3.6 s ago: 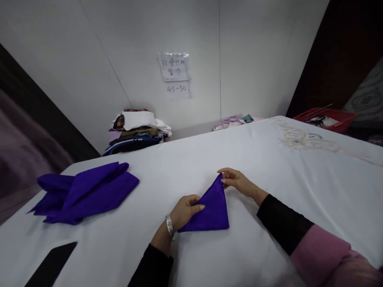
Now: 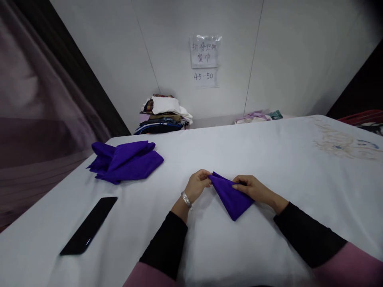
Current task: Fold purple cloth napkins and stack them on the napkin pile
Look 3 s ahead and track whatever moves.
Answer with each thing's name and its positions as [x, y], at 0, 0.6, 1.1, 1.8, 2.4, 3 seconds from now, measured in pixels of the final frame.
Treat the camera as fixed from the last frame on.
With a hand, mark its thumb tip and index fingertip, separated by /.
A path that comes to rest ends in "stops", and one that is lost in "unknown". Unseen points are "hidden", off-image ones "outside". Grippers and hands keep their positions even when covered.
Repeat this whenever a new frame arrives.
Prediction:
purple cloth napkin: [232, 197] [233, 199] [234, 200] [232, 199] [231, 199] [241, 203]
left hand: [213, 181]/[212, 177] [215, 183]/[215, 168] [217, 183]/[218, 175] [213, 178]/[216, 174] [216, 175]/[214, 173] [219, 171]/[216, 166]
right hand: [233, 186]/[233, 189] [233, 188]/[233, 191] [222, 186]/[219, 186] [222, 184]/[221, 185] [222, 185]/[219, 179] [237, 190]/[226, 179]

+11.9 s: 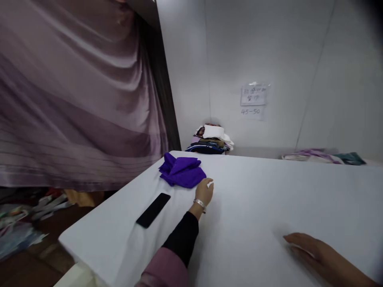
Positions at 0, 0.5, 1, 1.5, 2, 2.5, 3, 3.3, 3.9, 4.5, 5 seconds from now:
purple cloth napkin: [184, 170] [183, 167] [187, 178] [247, 191] [261, 211] [265, 210] [277, 239] [273, 245] [272, 246] [276, 256] [281, 264]
left hand: [212, 184]/[213, 181] [178, 172]/[176, 168] [193, 176]/[192, 175] [250, 209]/[248, 206] [240, 211]/[240, 204] [260, 233]/[264, 238] [248, 221]/[250, 214] [238, 214]/[237, 209] [237, 204]/[234, 215] [250, 212]/[249, 222] [251, 222]/[251, 224]

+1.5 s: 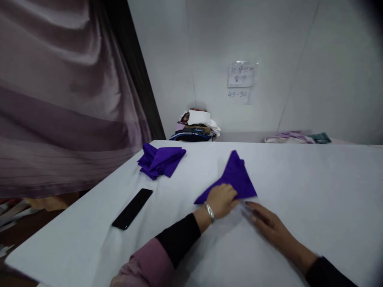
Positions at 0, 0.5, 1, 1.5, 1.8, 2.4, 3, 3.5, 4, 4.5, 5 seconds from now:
purple cloth napkin: [232, 181] [246, 199] [250, 198] [261, 226] [257, 230] [256, 233] [261, 247] [266, 260] [253, 244] [261, 259] outside
left hand: [235, 197]/[233, 194] [226, 199]/[226, 192] [245, 220]/[248, 224] [233, 209]/[235, 202] [223, 202]/[223, 197] [223, 193]/[220, 204] [236, 201]/[234, 211] [236, 215]/[236, 216] [256, 249]/[245, 244] [243, 241]/[244, 248] [228, 231]/[226, 240]
right hand: [253, 218]/[246, 205] [264, 203]/[261, 192] [271, 198]/[267, 191] [272, 199]/[265, 193] [262, 208]/[258, 195] [265, 205]/[259, 197] [261, 206]/[254, 192] [263, 221]/[258, 192] [267, 284]/[249, 220] [260, 237]/[252, 208] [279, 253]/[272, 239]

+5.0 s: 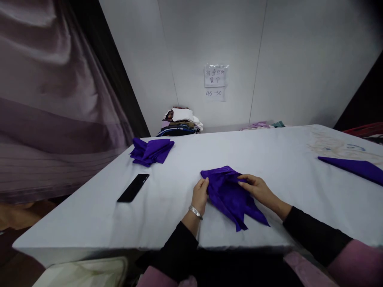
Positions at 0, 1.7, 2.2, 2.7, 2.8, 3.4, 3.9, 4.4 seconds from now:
purple cloth napkin: [229, 195] [230, 197] [214, 188] [233, 193] [234, 199] [226, 172] [234, 160] [230, 200]
left hand: [208, 177]/[209, 185] [216, 182]/[217, 183] [211, 188]/[214, 192] [223, 201]/[221, 201] [221, 198]/[219, 197] [197, 142]/[198, 145] [189, 99]/[188, 104] [192, 166]/[189, 166]
right hand: [239, 182]/[236, 179] [237, 188]/[231, 183] [234, 175]/[230, 175] [240, 204]/[235, 203] [240, 202]/[235, 200] [263, 153]/[253, 145] [286, 102]/[276, 104] [250, 170]/[244, 167]

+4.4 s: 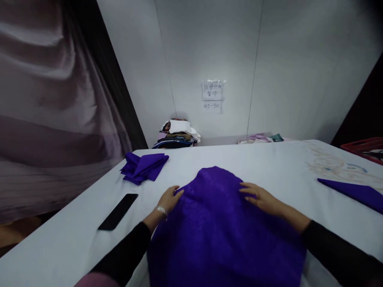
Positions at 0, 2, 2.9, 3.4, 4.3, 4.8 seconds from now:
purple cloth napkin: [223, 233] [246, 222] [250, 128] [225, 192] [223, 209] [240, 205]
left hand: [183, 190]/[181, 188] [159, 225]/[162, 215] [175, 130]/[180, 127] [173, 209]/[185, 202] [171, 229]/[178, 225] [205, 206]/[211, 205]

